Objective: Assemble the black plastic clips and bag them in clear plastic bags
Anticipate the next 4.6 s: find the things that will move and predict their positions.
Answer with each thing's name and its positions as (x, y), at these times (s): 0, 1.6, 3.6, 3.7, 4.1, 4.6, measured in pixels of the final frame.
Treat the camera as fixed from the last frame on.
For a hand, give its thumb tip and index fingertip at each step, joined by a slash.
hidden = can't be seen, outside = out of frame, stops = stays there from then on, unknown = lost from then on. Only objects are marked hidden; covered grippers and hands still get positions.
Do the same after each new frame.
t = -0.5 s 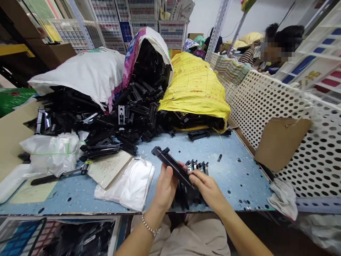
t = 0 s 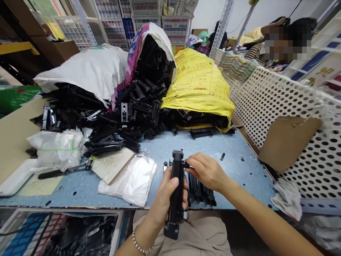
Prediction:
black plastic clip: (176, 193) hidden (183, 184) (181, 184) (167, 178) (150, 164)

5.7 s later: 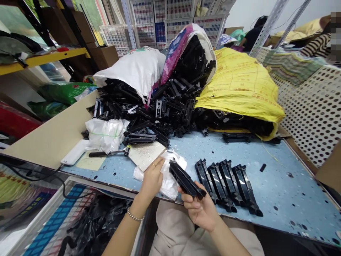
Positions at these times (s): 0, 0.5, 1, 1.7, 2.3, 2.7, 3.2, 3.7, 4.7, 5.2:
black plastic clip: (205, 180) (205, 180) (203, 183) (193, 160) (196, 160) (191, 160) (188, 157) (193, 169) (186, 180) (165, 190)
clear plastic bag: (170, 174) (183, 176) (114, 224) hidden hidden hidden hidden hidden hidden hidden
clear plastic bag: hidden hidden hidden (170, 172) (172, 173) (170, 174) (170, 174) (172, 174) (183, 176) (165, 185)
left hand: (158, 173)/(168, 160) (189, 220)/(205, 199) (128, 239)/(129, 241) (170, 170)/(169, 174) (172, 175)/(173, 177) (172, 173)/(167, 176) (169, 172)/(166, 173) (161, 173)/(170, 167) (172, 217)/(189, 207) (175, 233)/(183, 217)
right hand: (194, 182)/(180, 190) (184, 211)/(181, 199) (200, 171)/(191, 174) (195, 169)/(188, 168) (197, 167)/(191, 167) (190, 168)/(186, 169) (190, 166)/(187, 167) (194, 177)/(186, 178) (191, 188)/(189, 173) (187, 208)/(181, 206)

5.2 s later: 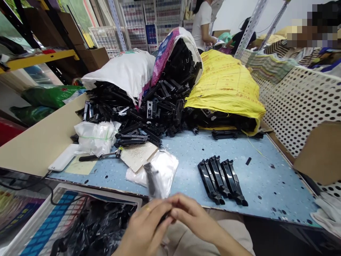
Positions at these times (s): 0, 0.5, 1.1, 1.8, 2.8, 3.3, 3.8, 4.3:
black plastic clip: (209, 181) (200, 170) (193, 161) (171, 181) (120, 209) hidden hidden hidden
black plastic clip: (220, 177) (220, 177) (220, 177) (220, 177) (218, 177) (190, 158) (175, 153) (174, 182)
clear plastic bag: (155, 182) (123, 213) hidden hidden hidden hidden hidden hidden
clear plastic bag: hidden hidden (164, 170) (163, 171) (117, 206) hidden hidden hidden
left hand: (165, 227)/(171, 211) (135, 225)/(135, 234) (162, 171)/(160, 176) (156, 181)/(162, 163) (128, 233)/(138, 229) (165, 175)/(167, 177) (157, 173)/(161, 174) (157, 179)/(164, 167)

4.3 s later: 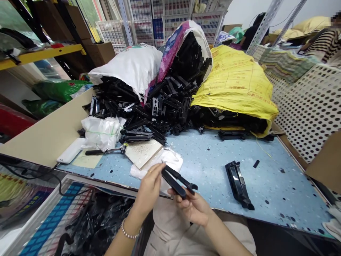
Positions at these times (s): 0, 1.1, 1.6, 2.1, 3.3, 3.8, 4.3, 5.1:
black plastic clip: (239, 185) (234, 187) (197, 167) (182, 155) (179, 175) hidden hidden hidden
black plastic clip: (232, 135) (232, 135) (232, 135) (232, 135) (232, 135) (232, 135) (226, 147) (214, 173)
clear plastic bag: (168, 169) (122, 213) hidden hidden hidden hidden hidden hidden
clear plastic bag: hidden hidden (168, 170) (166, 172) (176, 169) hidden hidden hidden
left hand: (162, 178)/(169, 166) (127, 228)/(133, 227) (171, 170)/(172, 172) (167, 167)/(162, 167) (174, 203)/(186, 190) unknown
right hand: (182, 190)/(174, 194) (241, 173)/(225, 172) (199, 173)/(193, 170) (181, 162)/(178, 165) (182, 184)/(180, 175) (207, 161)/(201, 156) (224, 140)/(218, 143) (222, 164)/(215, 164)

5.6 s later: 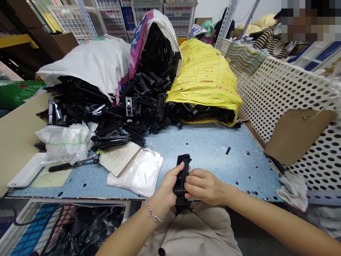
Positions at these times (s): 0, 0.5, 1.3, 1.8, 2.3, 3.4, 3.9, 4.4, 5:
black plastic clip: (182, 181) (189, 183) (203, 186) stops
black plastic clip: hidden hidden (175, 124) (179, 157) (176, 164) (191, 187) stops
black plastic clip: hidden hidden hidden hidden hidden (179, 164) (182, 163) (176, 182) (181, 169)
right hand: (187, 196)/(184, 194) (184, 170)/(182, 172) (177, 131)/(179, 130) (191, 170)/(188, 174) (188, 161)/(184, 162) (196, 177)/(190, 171) (189, 157)/(186, 165) (194, 169)/(185, 167) (188, 157)/(185, 166)

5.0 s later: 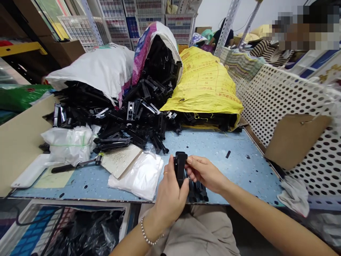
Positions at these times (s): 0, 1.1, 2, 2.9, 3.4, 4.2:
black plastic clip: (181, 171) hidden (170, 170) (169, 179) (180, 183) (180, 183)
black plastic clip: hidden hidden (161, 126) (161, 126) (167, 138) (170, 173)
right hand: (188, 159)/(185, 168) (177, 179)/(181, 185) (187, 160)/(182, 160) (171, 147)/(171, 150) (171, 143)/(164, 149) (184, 168)/(182, 168)

